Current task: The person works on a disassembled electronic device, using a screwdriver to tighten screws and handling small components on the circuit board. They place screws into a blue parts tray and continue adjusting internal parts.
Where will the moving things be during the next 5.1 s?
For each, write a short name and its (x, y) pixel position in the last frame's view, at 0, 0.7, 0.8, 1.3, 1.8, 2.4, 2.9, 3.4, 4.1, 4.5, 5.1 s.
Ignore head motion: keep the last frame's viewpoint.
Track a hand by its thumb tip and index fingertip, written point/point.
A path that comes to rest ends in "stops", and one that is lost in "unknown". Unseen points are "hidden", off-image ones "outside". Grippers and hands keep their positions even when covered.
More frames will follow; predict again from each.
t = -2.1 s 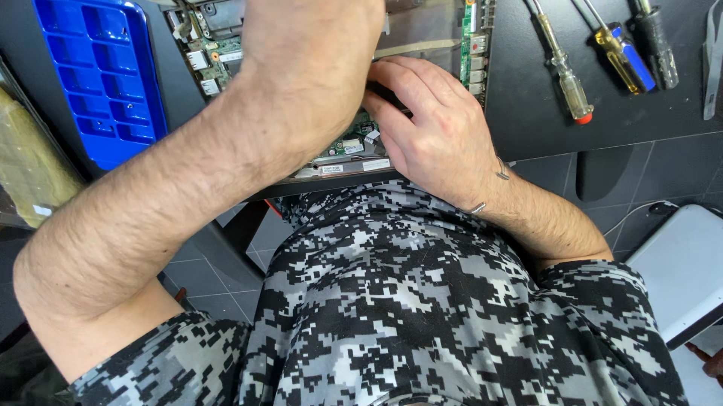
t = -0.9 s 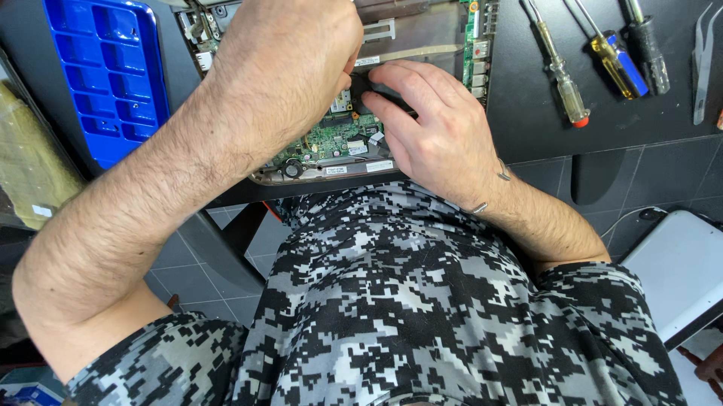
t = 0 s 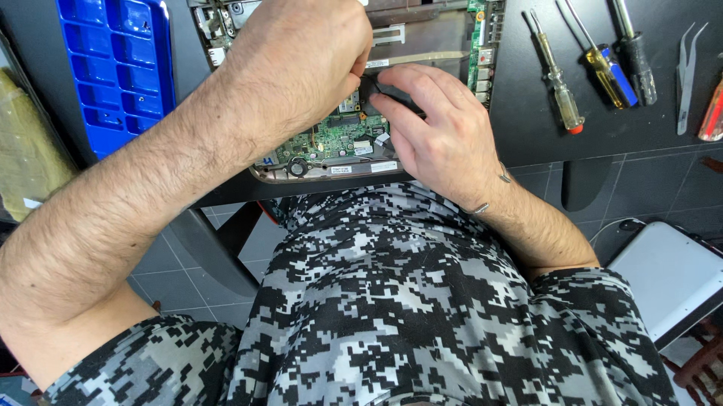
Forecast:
left hand: (345, 64)/(336, 84) (323, 55)/(336, 79) (328, 52)/(342, 78) (330, 68)/(330, 83) (313, 127)/(321, 100) (327, 128)/(338, 94) (343, 152)/(334, 125) (344, 152)/(331, 129) (345, 158)/(337, 154) (330, 157)/(327, 159) (325, 160)/(325, 161)
right hand: (404, 107)/(376, 96) (404, 103)/(375, 95) (403, 104)/(373, 94) (403, 107)/(371, 98) (391, 99)/(366, 95) (399, 100)/(356, 100) (385, 106)/(346, 96) (385, 106)/(351, 94) (440, 102)/(436, 98) outside outside

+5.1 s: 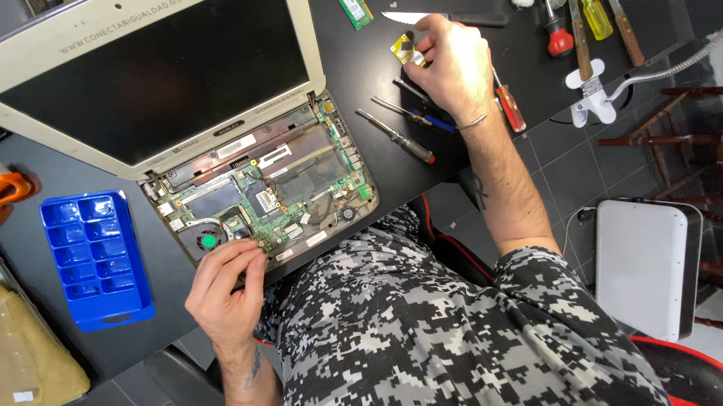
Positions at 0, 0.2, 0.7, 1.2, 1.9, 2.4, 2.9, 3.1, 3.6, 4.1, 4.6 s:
small yellow circuit card: (407, 51) (412, 49) (380, 62) (249, 173) (264, 196) stops
left hand: (259, 251)/(259, 252) (254, 253)/(256, 253) (251, 248)/(253, 250) (251, 242)/(251, 242) (266, 229)/(236, 199) (266, 224)/(243, 194) (266, 223)/(243, 193) (265, 221)/(243, 194) (264, 220)/(244, 196) (266, 221)/(244, 192) (263, 221)/(251, 192)
right hand: (417, 65)/(415, 35) (419, 69)/(417, 35) (382, 70)/(381, 43) (251, 179)/(244, 160) (267, 195)/(260, 182) (267, 199)/(259, 187) (262, 196)/(253, 188) (263, 193)/(254, 190) (262, 193)/(255, 190) (269, 199)/(262, 191) (284, 185)/(282, 184)

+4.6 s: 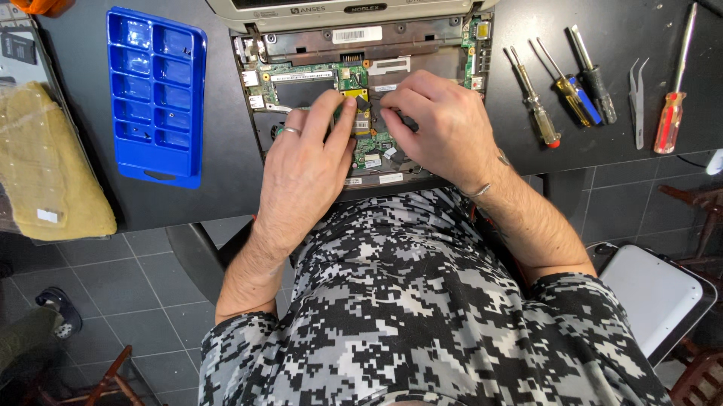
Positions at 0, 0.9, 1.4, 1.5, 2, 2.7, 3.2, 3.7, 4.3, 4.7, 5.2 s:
blue and yellow screwdriver: (567, 89) (567, 89) (567, 89) (567, 89) (561, 86) (602, 38) (278, 124) (177, 134) (194, 141) (235, 169) (300, 201)
left hand: (347, 136)/(350, 99) (353, 135)/(356, 111) (351, 144)/(352, 134) (341, 149)/(342, 142) (137, 167)/(140, 160) (135, 170)/(82, 166) (158, 154)/(81, 139) (178, 149)/(74, 137) (163, 154)/(119, 136) (200, 170)/(196, 156) (254, 202)/(263, 203)
right hand: (387, 106)/(387, 104) (395, 133)/(394, 134) (509, 105)/(526, 106) (537, 106)/(557, 104) (562, 100)/(582, 87) (598, 64)/(609, 48) (320, 122)/(302, 88) (219, 132)/(205, 105) (241, 142)/(220, 111) (279, 167)/(259, 141) (328, 195)/(312, 179)

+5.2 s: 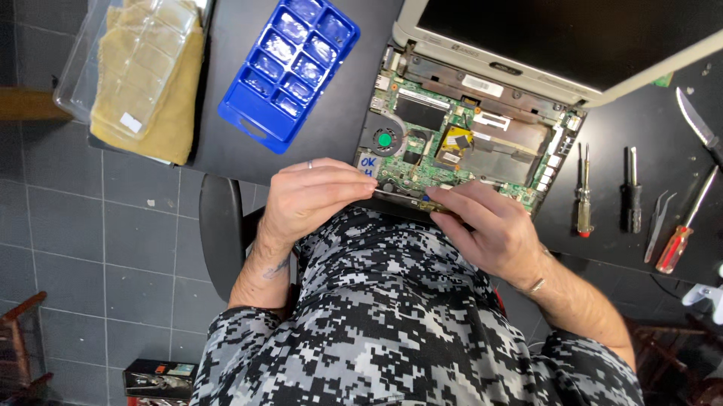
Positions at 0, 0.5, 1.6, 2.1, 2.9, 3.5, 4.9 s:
blue and yellow screwdriver: (425, 203) (495, 221) (575, 222) (616, 217) (613, 121) (517, 104) (527, 114)
left hand: (368, 189)/(376, 193) (404, 209)/(409, 203) (432, 192)/(440, 151) (436, 184)/(451, 156) (464, 187)/(482, 146) (474, 176)/(485, 144) (471, 181)/(468, 151)
right hand: (427, 207)/(421, 189) (455, 231)/(446, 213) (481, 218)/(480, 201) (522, 218)/(532, 201) (538, 159)/(521, 159) (526, 150)/(507, 150) (534, 141)/(546, 138)

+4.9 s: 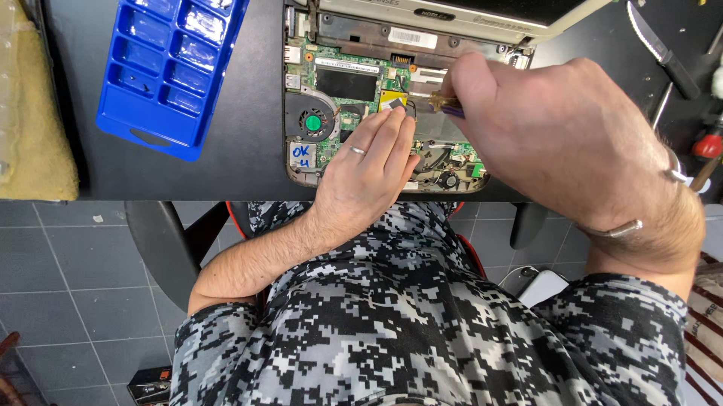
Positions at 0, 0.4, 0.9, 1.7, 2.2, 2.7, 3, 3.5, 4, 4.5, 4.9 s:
blue and yellow screwdriver: (443, 104) (433, 107) (432, 115) (441, 102) (438, 98) hidden hidden hidden hidden hidden hidden
right hand: (477, 101)/(490, 96) (450, 118)/(479, 86) (436, 130)/(473, 106) (403, 114)/(478, 85) (408, 115)/(480, 94) (421, 96)/(476, 80) (476, 105)/(454, 108) (480, 108)/(449, 104) (484, 115)/(455, 100) (513, 157)/(465, 122) (479, 131)/(465, 145)

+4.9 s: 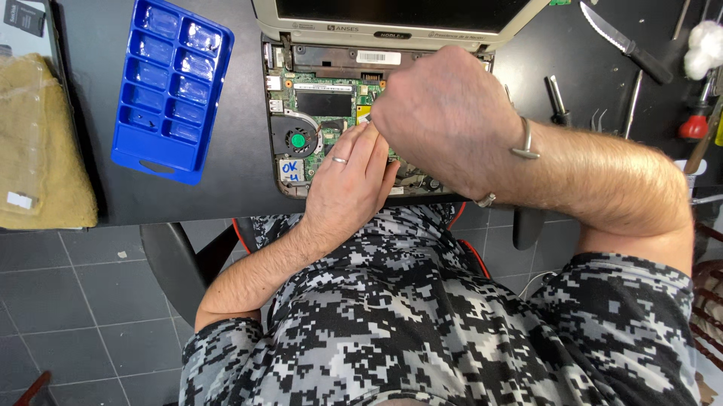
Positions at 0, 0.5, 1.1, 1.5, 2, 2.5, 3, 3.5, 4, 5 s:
blue and yellow screwdriver: hidden hidden hidden hidden hidden hidden hidden (606, 82) (559, 124) (554, 126)
left hand: (394, 160)/(385, 134) (394, 162)/(385, 132) (394, 160)/(384, 131) (395, 162)/(384, 134) (396, 158)/(385, 138) (395, 161)/(385, 144) (398, 163)/(388, 138) (410, 176)/(386, 133) (419, 193)/(405, 144) (369, 176)/(396, 155)
right hand: (448, 133)/(435, 146) (448, 136)/(427, 133) (454, 151)/(434, 145) (438, 141)/(427, 151) (426, 139)/(410, 125) (432, 142)/(409, 142) (409, 113)/(407, 126) (561, 91)/(585, 76) (537, 130)/(552, 124) (356, 98)/(352, 104)

